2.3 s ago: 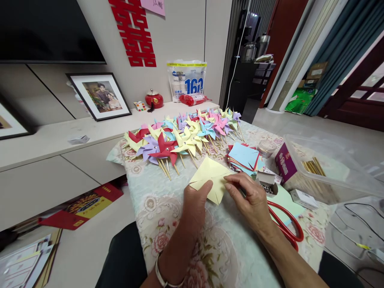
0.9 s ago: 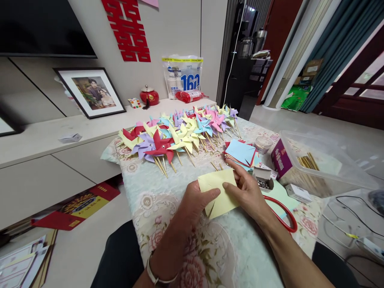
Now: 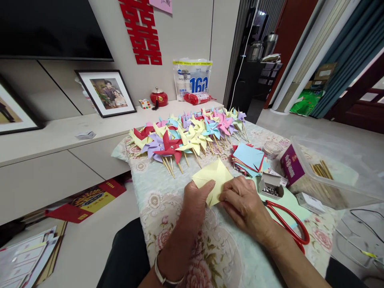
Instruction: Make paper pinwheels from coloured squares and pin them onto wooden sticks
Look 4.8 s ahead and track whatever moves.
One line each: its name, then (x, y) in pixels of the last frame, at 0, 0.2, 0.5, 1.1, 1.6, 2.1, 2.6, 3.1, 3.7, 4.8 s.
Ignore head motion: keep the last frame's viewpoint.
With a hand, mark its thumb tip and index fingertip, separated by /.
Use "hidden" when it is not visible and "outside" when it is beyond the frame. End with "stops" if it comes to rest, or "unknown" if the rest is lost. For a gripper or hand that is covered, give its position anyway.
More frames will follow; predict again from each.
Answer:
yellow paper pinwheel: (214, 182) (215, 181) (216, 182) (219, 183) (219, 182) (219, 183) (231, 206) (233, 218) (230, 192) (214, 182)
left hand: (219, 180)/(216, 174) (218, 180)/(218, 172) (219, 181)/(221, 177) (222, 184)/(222, 179) (225, 187)/(224, 180) (221, 188)/(221, 185) (227, 206)/(232, 203) unknown
right hand: (223, 200)/(221, 203) (224, 197)/(224, 202) (227, 193)/(228, 200) (229, 190)/(232, 198) (230, 189)/(233, 198) (230, 186)/(230, 188) (240, 188)/(233, 167) (232, 215)/(220, 181) (235, 193)/(233, 166) (232, 192)/(227, 185)

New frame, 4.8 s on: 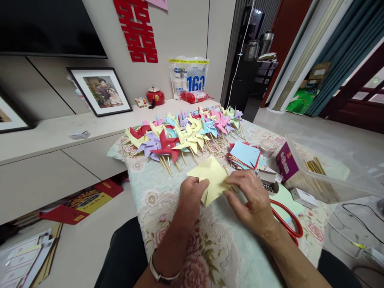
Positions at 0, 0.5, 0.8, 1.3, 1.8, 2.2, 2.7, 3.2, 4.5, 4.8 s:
yellow paper pinwheel: (211, 179) (212, 178) (214, 179) (216, 180) (217, 181) (217, 181) (217, 183) (230, 205) (228, 187) (226, 188)
left hand: (213, 181)/(211, 181) (216, 184)/(214, 185) (217, 185)/(216, 186) (219, 188)/(219, 184) (222, 188)/(222, 187) (221, 188)/(222, 186) (217, 190)/(219, 189) (224, 209)/(234, 205) (227, 186)/(229, 183) (230, 189)/(233, 186)
right hand: (228, 189)/(224, 182) (219, 196)/(218, 201) (221, 190)/(223, 198) (224, 188)/(225, 196) (226, 190)/(226, 196) (225, 190)/(226, 197) (229, 182)/(231, 185) (233, 198)/(226, 170) (231, 185)/(234, 159) (227, 186)/(231, 162)

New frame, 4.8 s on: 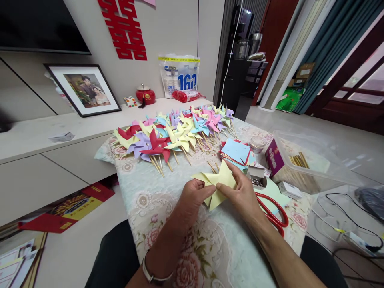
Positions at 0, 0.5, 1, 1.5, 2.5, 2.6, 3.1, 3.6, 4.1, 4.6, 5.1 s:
yellow paper pinwheel: (217, 185) (213, 184) (201, 177) (205, 177) (211, 180) (211, 180) (211, 182) (209, 183) (221, 204) (221, 211) (221, 188)
left hand: (220, 186)/(223, 183) (215, 186)/(218, 181) (202, 178)/(201, 180) (207, 181)/(208, 181) (212, 186)/(212, 182) (212, 186)/(211, 183) (213, 187)/(210, 186) (209, 187)/(210, 186) (213, 206)/(222, 203) (213, 214)/(221, 213) (209, 176)/(213, 181)
right hand: (218, 183)/(221, 160) (215, 182)/(216, 165) (212, 194)/(206, 194) (211, 192)/(212, 197) (217, 187)/(219, 194) (217, 187)/(219, 194) (217, 187)/(219, 194) (220, 179)/(222, 178) (223, 199)/(216, 168) (225, 209)/(208, 176) (223, 189)/(222, 160)

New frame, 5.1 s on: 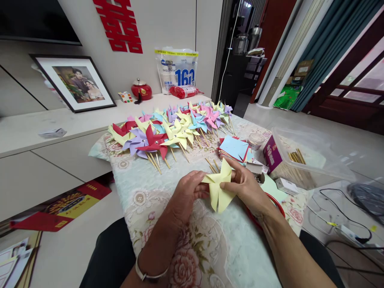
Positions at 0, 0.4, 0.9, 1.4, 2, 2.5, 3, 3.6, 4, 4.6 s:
yellow paper pinwheel: (219, 185) (215, 183) (209, 181) (198, 175) (206, 177) (209, 179) (210, 180) (210, 179) (205, 178) (204, 175)
left hand: (207, 173)/(211, 178) (218, 184)/(221, 178) (212, 183)/(216, 179) (200, 176)/(200, 180) (208, 182)/(211, 177) (211, 184)/(207, 181) (211, 184)/(205, 184) (209, 185)/(212, 182) (205, 178)/(206, 177) (205, 174)/(202, 175)
right hand: (221, 186)/(220, 157) (216, 183)/(219, 157) (215, 179)/(217, 159) (213, 192)/(205, 192) (214, 184)/(216, 190) (216, 183)/(217, 190) (217, 185)/(218, 191) (216, 185)/(217, 192) (248, 163)/(247, 166) (257, 179)/(253, 184)

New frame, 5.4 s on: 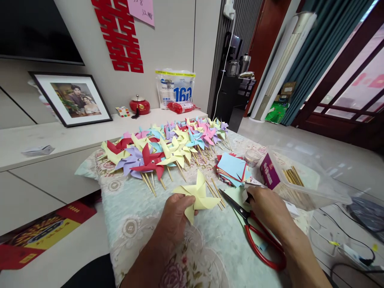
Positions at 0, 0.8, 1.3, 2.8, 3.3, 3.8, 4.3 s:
yellow paper pinwheel: (197, 197) (200, 200) (201, 200) (202, 201) (203, 199) (206, 198) (208, 199)
left hand: (198, 196)/(195, 201) (201, 200)/(199, 202) (201, 201)/(200, 202) (201, 202)/(202, 200) (203, 203)/(205, 200) (209, 206)/(206, 205) (210, 207)/(209, 203)
right hand: (258, 201)/(252, 205) (253, 199)/(250, 204) (255, 198)/(252, 203) (224, 203)/(225, 209) (213, 207)/(212, 214) (211, 205)/(209, 211) (210, 204)/(211, 208)

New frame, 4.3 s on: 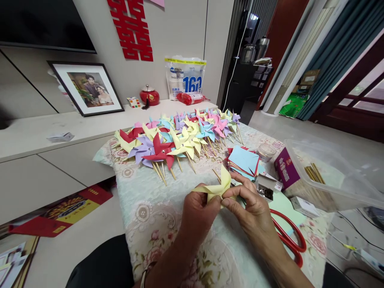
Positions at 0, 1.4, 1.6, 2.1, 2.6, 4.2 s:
yellow paper pinwheel: (220, 190) (220, 193) (221, 192) (222, 194) (221, 195) (224, 197)
left hand: (222, 199)/(220, 195) (220, 199)/(220, 199) (221, 199)/(219, 200) (221, 200)/(219, 203) (220, 201)/(221, 197) (223, 204)/(226, 195)
right hand: (222, 196)/(223, 200) (225, 196)/(224, 203) (225, 196)/(225, 204) (224, 195)/(236, 168) (223, 196)/(233, 170) (226, 199)/(229, 176)

